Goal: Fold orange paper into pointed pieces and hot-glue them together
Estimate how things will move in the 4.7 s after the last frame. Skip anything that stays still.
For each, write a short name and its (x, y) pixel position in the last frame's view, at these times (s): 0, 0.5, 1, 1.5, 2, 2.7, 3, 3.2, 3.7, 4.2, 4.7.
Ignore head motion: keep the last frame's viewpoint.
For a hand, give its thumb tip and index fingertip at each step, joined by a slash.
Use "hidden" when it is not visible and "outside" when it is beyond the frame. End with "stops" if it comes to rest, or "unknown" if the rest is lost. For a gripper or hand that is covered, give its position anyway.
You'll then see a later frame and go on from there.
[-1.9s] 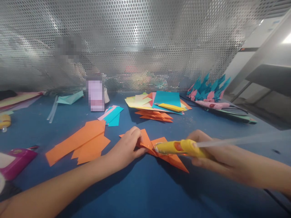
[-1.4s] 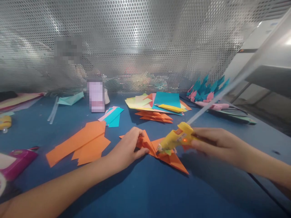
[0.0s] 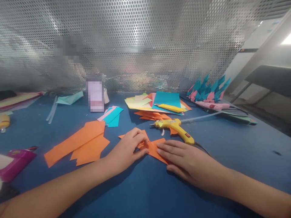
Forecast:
left hand: (148, 149)/(148, 146) (149, 149)/(150, 148) (151, 154)/(148, 152) (152, 152)/(150, 153) (153, 152)/(153, 152) (155, 153)/(153, 153) (149, 153)/(153, 155) (148, 154)/(153, 154) (149, 154)/(153, 155) (151, 152)/(148, 152) (148, 158)/(154, 161)
right hand: (167, 165)/(155, 153) (167, 164)/(155, 154) (167, 164)/(155, 153) (166, 164)/(156, 153) (168, 166)/(157, 154) (173, 167)/(159, 154) (173, 166)/(158, 157) (172, 166)/(158, 157) (172, 166)/(158, 158) (173, 167)/(160, 158) (173, 167)/(160, 158)

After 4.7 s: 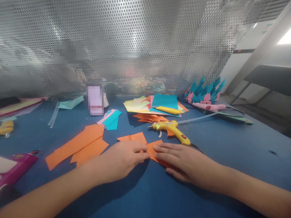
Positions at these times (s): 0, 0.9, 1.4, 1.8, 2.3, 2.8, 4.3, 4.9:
yellow hot glue gun: (171, 128) (171, 128) (171, 128) (174, 128) (185, 113) (191, 116) stops
pointed folded orange paper piece: (138, 137) (139, 137) (136, 136) (136, 135) (136, 136) (135, 135) (118, 131) (120, 133)
pointed folded orange paper piece: (153, 150) (154, 151) (160, 151) (160, 151) (160, 151) (161, 151) (144, 145) (147, 147)
pointed folded orange paper piece: hidden hidden hidden hidden hidden (156, 120) (163, 134) (162, 136)
left hand: (142, 159)/(149, 161) (147, 154)/(145, 156) (142, 152)/(144, 155) (146, 155)/(144, 156) (146, 156)/(144, 157) (148, 152)/(152, 151) (136, 146)/(134, 148) (138, 146)/(145, 143)
right hand: (166, 167)/(155, 159) (166, 168)/(156, 160) (168, 151)/(170, 146) (185, 136)/(183, 131) (192, 121)/(193, 119) (160, 118)/(158, 110) (167, 129)/(171, 126) (165, 139)/(164, 134)

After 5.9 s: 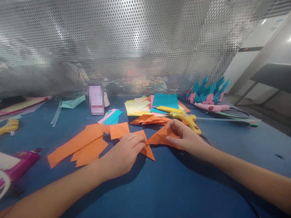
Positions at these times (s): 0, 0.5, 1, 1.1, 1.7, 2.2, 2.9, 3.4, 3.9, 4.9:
pointed folded orange paper piece: (146, 149) (144, 145) (144, 144) (144, 144) (146, 145) (145, 143) (144, 142) (143, 141) (141, 136) (139, 136)
pointed folded orange paper piece: (163, 136) (160, 140) (160, 145) (160, 145) (160, 146) (159, 147) (157, 147) (152, 149) stops
left hand: (135, 149)/(145, 151) (135, 143)/(143, 147) (144, 152)/(142, 148) (144, 151)/(142, 147) (145, 150)/(142, 150) (144, 150)/(142, 149) (144, 150)/(144, 146) (144, 150)/(143, 146) (144, 148)/(145, 148) (138, 147)/(144, 148)
right hand: (166, 137)/(168, 131) (161, 139)/(155, 133) (156, 144)/(149, 138) (155, 144)/(148, 137) (157, 145)/(148, 138) (156, 148)/(146, 139) (155, 149)/(148, 142) (154, 153)/(145, 144) (155, 153)/(145, 144) (156, 158)/(146, 145)

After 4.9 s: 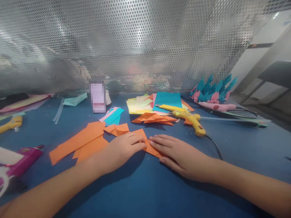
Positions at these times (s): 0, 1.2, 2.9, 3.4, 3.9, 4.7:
yellow hot glue gun: (191, 118) (191, 118) (191, 118) (190, 118) (182, 116) (167, 133)
pointed folded orange paper piece: (142, 136) (142, 134) (148, 142) (146, 142) (145, 140) (143, 138)
pointed folded orange paper piece: (155, 151) (155, 150) (163, 151) stops
left hand: (140, 148)/(147, 148) (145, 150)/(146, 149) (146, 145)/(144, 148) (144, 145)/(144, 146) (140, 146)/(138, 147) (140, 145)/(138, 147)
right hand: (160, 159)/(149, 145) (160, 160)/(149, 145) (188, 118)/(199, 123) (188, 124)/(203, 130) (181, 127)/(174, 124) (170, 138)/(169, 143)

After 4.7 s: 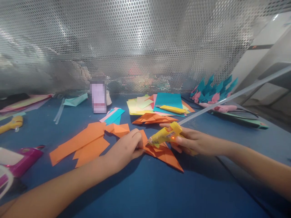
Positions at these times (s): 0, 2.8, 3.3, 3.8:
yellow hot glue gun: (169, 134) (173, 138) (175, 140) (176, 142)
right hand: (172, 139)/(171, 145) (172, 148)/(163, 145) (174, 152)/(169, 151) (178, 155)/(181, 157)

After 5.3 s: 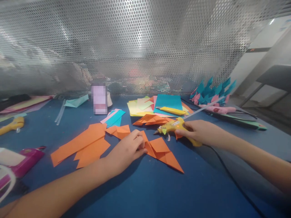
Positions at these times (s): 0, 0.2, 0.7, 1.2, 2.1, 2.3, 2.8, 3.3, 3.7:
pointed folded orange paper piece: (146, 142) (146, 142) (145, 139) (144, 137) stops
pointed folded orange paper piece: (164, 152) (164, 152) (155, 147) stops
left hand: (145, 149)/(141, 150) (144, 149)/(140, 150) (148, 152)/(143, 151) (148, 150)/(146, 151) (150, 149)/(148, 150) (149, 150)/(148, 150) (149, 150)/(148, 150) (149, 148)/(148, 152) (145, 149)/(148, 154)
right hand: (175, 130)/(188, 135) (177, 131)/(193, 135) (162, 163)/(153, 149) (163, 163)/(153, 151) (163, 163)/(154, 151) (163, 163)/(153, 152) (172, 165)/(152, 151) (171, 166)/(151, 152) (168, 163)/(151, 150)

